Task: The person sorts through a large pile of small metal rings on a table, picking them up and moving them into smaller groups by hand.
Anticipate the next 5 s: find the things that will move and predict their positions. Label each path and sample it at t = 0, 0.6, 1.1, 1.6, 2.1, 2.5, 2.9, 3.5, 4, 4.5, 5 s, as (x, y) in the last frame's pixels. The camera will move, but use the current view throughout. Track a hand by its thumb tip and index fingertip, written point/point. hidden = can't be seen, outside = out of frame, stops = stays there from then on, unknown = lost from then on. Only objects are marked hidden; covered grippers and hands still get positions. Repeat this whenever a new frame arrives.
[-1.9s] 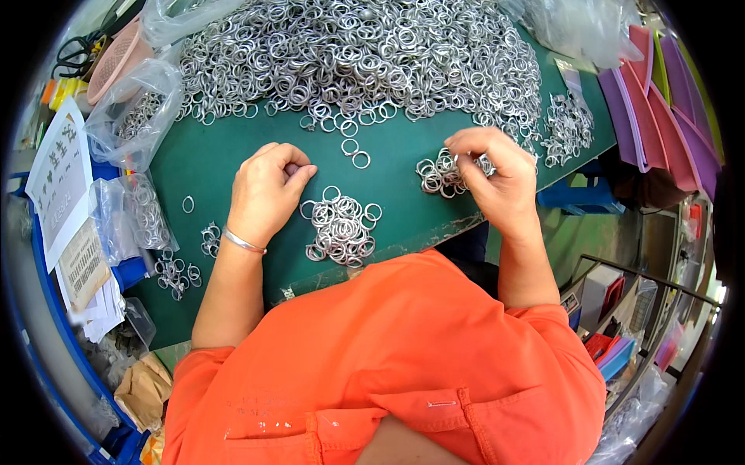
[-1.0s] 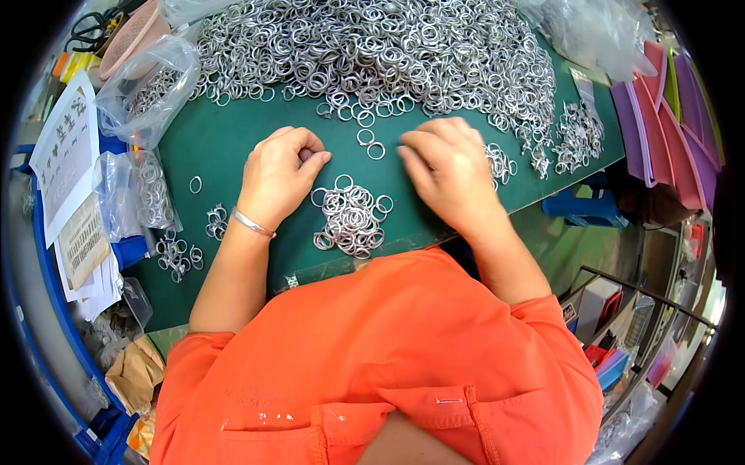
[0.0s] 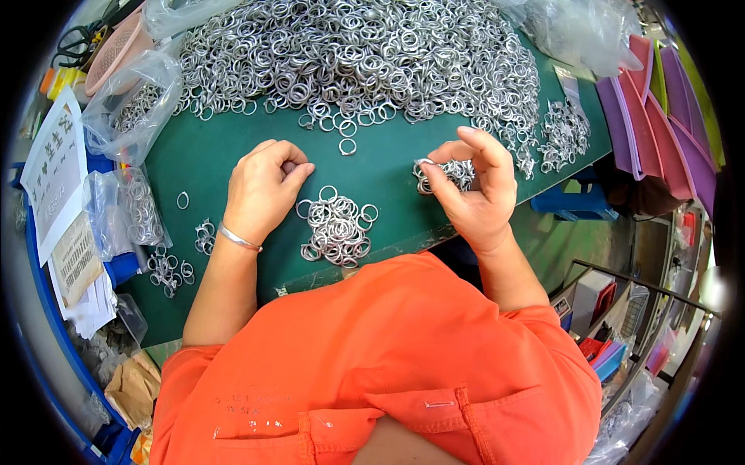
small silver ring: (424, 162) (371, 181) (85, 187) hidden hidden hidden hidden hidden hidden hidden hidden
small silver ring: (347, 146) (347, 146) (347, 146) (352, 147) (391, 166) (447, 154) hidden hidden hidden hidden hidden
small silver ring: hidden hidden hidden hidden (351, 127) (346, 139) (372, 167) (403, 176) (343, 198) hidden hidden
linked silver rings: hidden hidden hidden hidden hidden hidden hidden hidden hidden (315, 131) (221, 159)
left hand: (304, 168)/(297, 164) (356, 189)/(361, 173) (88, 190)/(84, 178) (290, 163)/(290, 150) (345, 140)/(345, 125) (340, 146)/(339, 141) (367, 170)/(363, 155) (326, 149)/(326, 137) (300, 153)/(293, 138) (314, 139)/(316, 128) (217, 157)/(214, 153)
right hand: (421, 166)/(451, 127) (371, 187)/(395, 140) (380, 151)/(377, 143) (361, 149)/(348, 140) (386, 163)/(382, 154) (456, 161)/(442, 156) (377, 178)/(377, 159) (412, 180)/(411, 168) (357, 206)/(350, 199) (344, 169)/(345, 154) (348, 174)/(348, 167)

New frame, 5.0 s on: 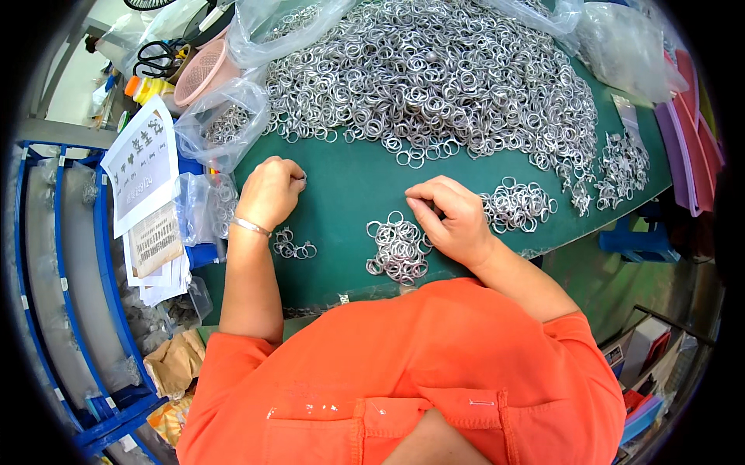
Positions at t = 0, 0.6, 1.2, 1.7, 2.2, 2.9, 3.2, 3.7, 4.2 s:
small silver ring: hidden (412, 169) (506, 200) hidden hidden hidden hidden hidden hidden
small silver ring: hidden hidden (399, 145) (406, 175) (451, 199) hidden hidden hidden hidden
small silver ring: hidden hidden hidden hidden hidden (408, 172) (420, 187) (408, 195) (415, 203)
small silver ring: hidden hidden hidden hidden hidden (417, 175) (430, 186) (458, 193) (519, 198)
left hand: (300, 175)/(298, 171) (408, 174)/(403, 161) (396, 158)/(398, 145) (399, 176)/(400, 162) (416, 189)/(420, 183) (411, 176)/(408, 168) (414, 189)/(411, 177) (417, 186)/(415, 179) (424, 194)/(418, 190)
right hand: (413, 202)/(413, 196) (424, 185)/(428, 166) (513, 205)/(510, 201) (443, 200)/(442, 188) (461, 200)/(462, 188) (468, 196)/(468, 180) (434, 196)/(436, 181) (461, 193)/(451, 187) (522, 196)/(521, 186)

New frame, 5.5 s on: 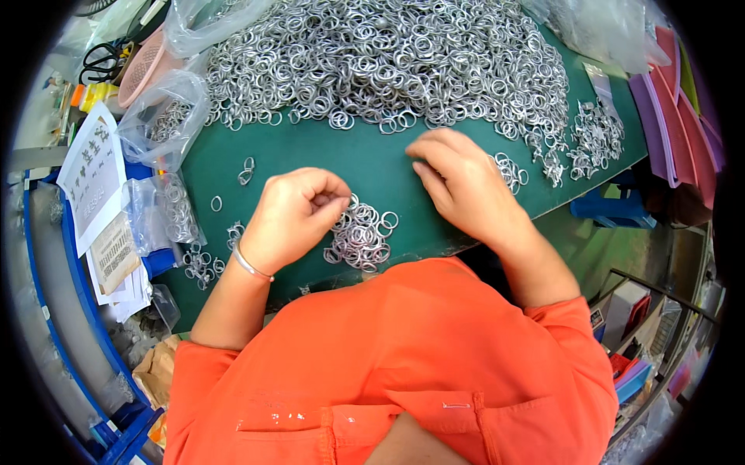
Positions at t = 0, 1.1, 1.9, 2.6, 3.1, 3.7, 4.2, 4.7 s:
small silver ring: hidden (399, 151) (361, 214) hidden hidden hidden hidden hidden
small silver ring: hidden (388, 160) (373, 158) (441, 167) hidden hidden hidden hidden
small silver ring: hidden hidden (368, 142) (378, 145) (432, 169) hidden hidden hidden
small silver ring: hidden hidden hidden hidden hidden (409, 165) (449, 164) hidden
small silver ring: hidden hidden hidden hidden hidden hidden (395, 118) (386, 141)
left hand: (344, 202)/(346, 198) (382, 157)/(384, 140) (367, 166)/(365, 158) (374, 149)/(373, 132) (376, 139)/(385, 129) (395, 167)/(400, 162) (388, 131)/(393, 119) (382, 148)/(381, 135)
right hand: (419, 165)/(414, 150) (401, 155)/(408, 130) (382, 217)/(371, 209) (451, 178)/(445, 167) (448, 176)/(435, 166) (416, 165)/(419, 159) (464, 171)/(456, 163) (421, 160)/(411, 149)

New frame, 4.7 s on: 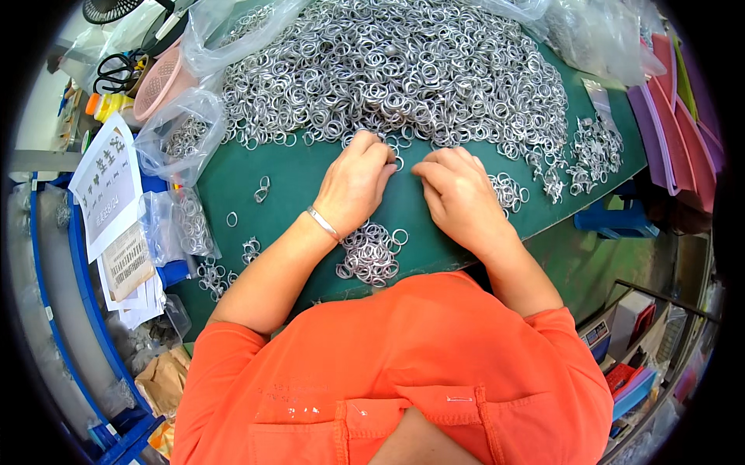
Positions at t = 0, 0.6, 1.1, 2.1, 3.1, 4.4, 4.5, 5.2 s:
small silver ring: (396, 163) (281, 155) hidden hidden hidden hidden hidden hidden
small silver ring: hidden hidden hidden hidden (389, 153) (422, 187) (420, 190) hidden
left hand: (392, 169)/(391, 157) (282, 158)/(274, 149) (127, 86)/(132, 84) (376, 164)/(370, 157) (386, 165)/(392, 141) (390, 164)/(410, 142) (390, 166)/(411, 144) (380, 164)/(383, 141)
right hand: (428, 181)/(420, 171) (397, 171)/(398, 155) (394, 170)/(396, 151) (407, 169)/(405, 159) (431, 173)/(423, 165) (419, 188)/(412, 179) (420, 191)/(413, 181) (413, 192)/(410, 185)

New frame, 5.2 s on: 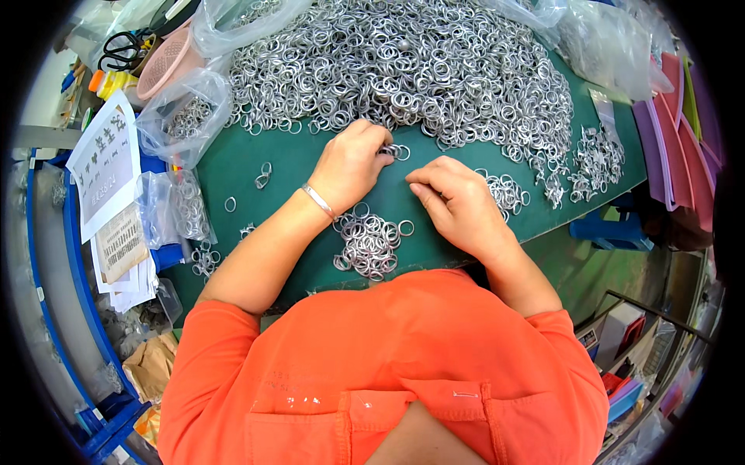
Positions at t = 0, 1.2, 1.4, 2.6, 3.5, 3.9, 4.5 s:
small silver ring: hidden (385, 162) (399, 171) (378, 216) hidden hidden hidden
small silver ring: hidden hidden hidden (372, 176) (453, 187) hidden hidden
small silver ring: hidden hidden hidden (373, 155) (405, 166) (420, 172) (477, 173)
small silver ring: (402, 152) (402, 152) (402, 152) (402, 152) (402, 152) (393, 157) (382, 164)
left hand: (384, 157)/(388, 134) (373, 158)/(377, 148) (389, 167)/(391, 161) (367, 171)/(368, 163) (397, 157)/(397, 142) (412, 172)/(410, 166) (379, 168)/(382, 156)
right hand: (416, 187)/(413, 180) (457, 185)/(454, 180) (402, 183)/(407, 165) (386, 222)/(382, 215) (472, 198)/(460, 186) (426, 183)/(434, 170) (491, 185)/(482, 178)

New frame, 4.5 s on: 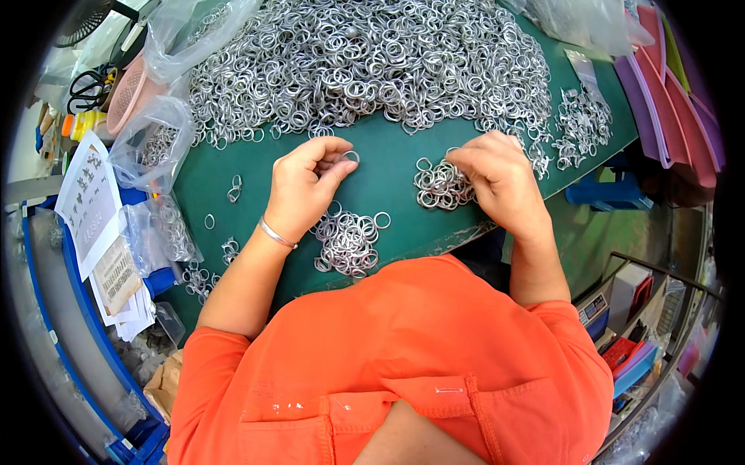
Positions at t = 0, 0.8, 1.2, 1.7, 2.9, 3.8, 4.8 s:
small silver ring: (350, 158) (423, 186) (454, 157) hidden hidden hidden hidden
small silver ring: hidden hidden hidden (351, 151) (372, 178) hidden hidden
small silver ring: hidden hidden hidden (333, 144) (356, 147) (426, 163) hidden
small silver ring: hidden hidden hidden hidden hidden (346, 157) (423, 157)
left hand: (348, 162)/(349, 150) (325, 143)/(327, 129) (314, 158)/(316, 146) (329, 155)/(329, 144) (355, 155)/(352, 143) (340, 162)/(338, 155) (311, 152)/(314, 142)
right hand: (467, 164)/(456, 158) (425, 183)/(414, 175) (470, 169)/(460, 162) (352, 152)/(349, 142) (377, 173)/(373, 146) (436, 164)/(445, 140) (424, 151)/(422, 145)

